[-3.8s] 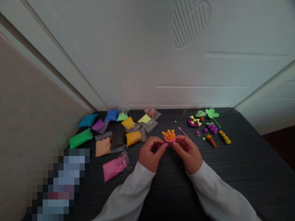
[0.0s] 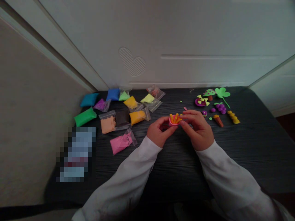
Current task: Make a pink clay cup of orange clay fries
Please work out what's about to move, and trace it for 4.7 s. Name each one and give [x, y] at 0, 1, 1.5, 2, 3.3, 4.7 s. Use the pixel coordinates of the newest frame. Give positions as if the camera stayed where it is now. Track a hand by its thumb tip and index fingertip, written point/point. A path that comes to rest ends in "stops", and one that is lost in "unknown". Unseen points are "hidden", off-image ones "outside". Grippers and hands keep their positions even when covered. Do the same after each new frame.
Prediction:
left hand: [177, 128]/[175, 119] [178, 129]/[174, 119] [175, 126]/[174, 117] [176, 127]/[172, 117] [181, 131]/[180, 123] [176, 126]/[175, 120]
right hand: [182, 124]/[180, 118] [186, 123]/[185, 115] [184, 125]/[182, 118] [172, 131]/[174, 118] [183, 121]/[181, 115] [176, 130]/[175, 121]

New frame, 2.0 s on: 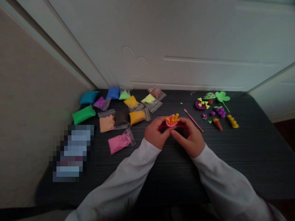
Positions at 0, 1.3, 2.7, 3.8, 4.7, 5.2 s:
left hand: [176, 129]/[173, 118] [181, 133]/[180, 125] [176, 128]/[176, 122] [175, 127]/[175, 122] [173, 130]/[169, 112] [169, 132]/[167, 111]
right hand: [173, 133]/[175, 120] [184, 123]/[182, 117] [177, 132]/[176, 122] [177, 131]/[176, 122] [174, 129]/[174, 116] [178, 129]/[176, 115]

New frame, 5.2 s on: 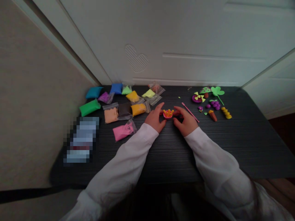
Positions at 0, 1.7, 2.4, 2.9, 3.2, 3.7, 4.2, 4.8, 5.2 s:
bag of black clay: [125, 110] [125, 110] [127, 112] [156, 144] [167, 156] [162, 144] [160, 143] [163, 136] [164, 139]
left hand: [167, 122]/[165, 103] [125, 127]/[122, 121] [120, 118]/[131, 106] [147, 145]/[149, 129] [166, 160]/[168, 148] [165, 151]/[167, 135] [164, 150]/[161, 131] [162, 147]/[160, 154] [163, 149]/[161, 158]
right hand: [175, 119]/[173, 107] [187, 141]/[186, 133] [188, 148]/[185, 149] [190, 150]/[185, 141] [179, 163]/[175, 148] [173, 148]/[170, 150] [171, 148]/[173, 151] [167, 150]/[168, 153] [173, 147]/[174, 150]

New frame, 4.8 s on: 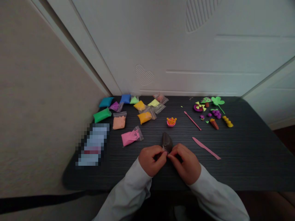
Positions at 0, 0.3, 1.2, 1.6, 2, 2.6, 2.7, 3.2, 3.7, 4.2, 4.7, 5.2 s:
bag of black clay: [167, 142] [168, 144] [168, 152] [170, 152] [172, 150] [171, 150] [172, 150] [170, 151] [169, 151] [169, 151] [162, 149] [158, 147]
left hand: [166, 153]/[164, 159] [167, 155]/[165, 164] [171, 157]/[168, 145] [167, 154]/[170, 145] [167, 153]/[173, 144] [169, 153]/[173, 143] [169, 154]/[173, 144] [169, 154]/[173, 144] [169, 154]/[170, 144] [169, 154]/[168, 144] [165, 153]/[162, 142] [161, 152]/[157, 140]
right hand: [170, 156]/[172, 159] [176, 152]/[177, 155] [184, 158]/[182, 152] [182, 159]/[177, 154] [175, 154]/[173, 149] [176, 151]/[174, 149] [175, 152]/[174, 149] [176, 152]/[175, 151] [185, 150]/[180, 148] [187, 148]/[185, 149] [186, 150]/[184, 148] [182, 152]/[179, 142]

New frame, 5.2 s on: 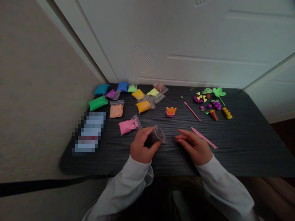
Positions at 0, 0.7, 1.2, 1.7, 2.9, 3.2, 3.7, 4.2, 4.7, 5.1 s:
bag of black clay: [156, 136] [158, 143] [162, 146] [165, 145] [164, 142] [161, 140] [160, 139] stops
left hand: [159, 140]/[155, 129] [161, 150]/[161, 136] [163, 150]/[164, 139] [163, 147]/[167, 139] [163, 145]/[164, 137] [161, 143]/[161, 134] [161, 143]/[161, 133] [160, 143]/[159, 133] [159, 143]/[158, 132] [159, 143]/[157, 131]
right hand: [180, 141]/[177, 132] [174, 143]/[171, 139] [181, 143]/[177, 139] [172, 148]/[169, 143] [175, 147]/[173, 144] [187, 141]/[185, 138] [179, 143]/[176, 140] [186, 138]/[183, 137] [184, 139]/[185, 137] [186, 134]/[180, 136]

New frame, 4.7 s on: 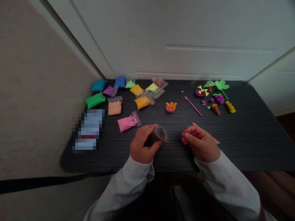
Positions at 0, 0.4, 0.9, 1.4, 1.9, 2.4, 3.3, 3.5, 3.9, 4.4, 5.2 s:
bag of black clay: [157, 134] [157, 134] [157, 133] [154, 135] [154, 143] [155, 143] [156, 142] [156, 143] [159, 143] [166, 147] [170, 162]
left hand: [159, 140]/[157, 128] [159, 140]/[156, 127] [159, 139]/[156, 127] [159, 138]/[154, 126] [164, 139]/[156, 139] [166, 141]/[158, 139] [164, 139]/[159, 139] [162, 139]/[160, 138] [167, 145]/[161, 137] [173, 158]/[172, 143] [172, 164]/[181, 155]
right hand: [184, 135]/[186, 133] [186, 130]/[181, 131] [179, 137]/[180, 137] [176, 136]/[173, 129] [162, 155]/[158, 145] [161, 154]/[153, 142] [160, 153]/[154, 140] [158, 153]/[153, 142] [167, 152]/[161, 145] [174, 159]/[176, 155] [187, 167]/[171, 149]

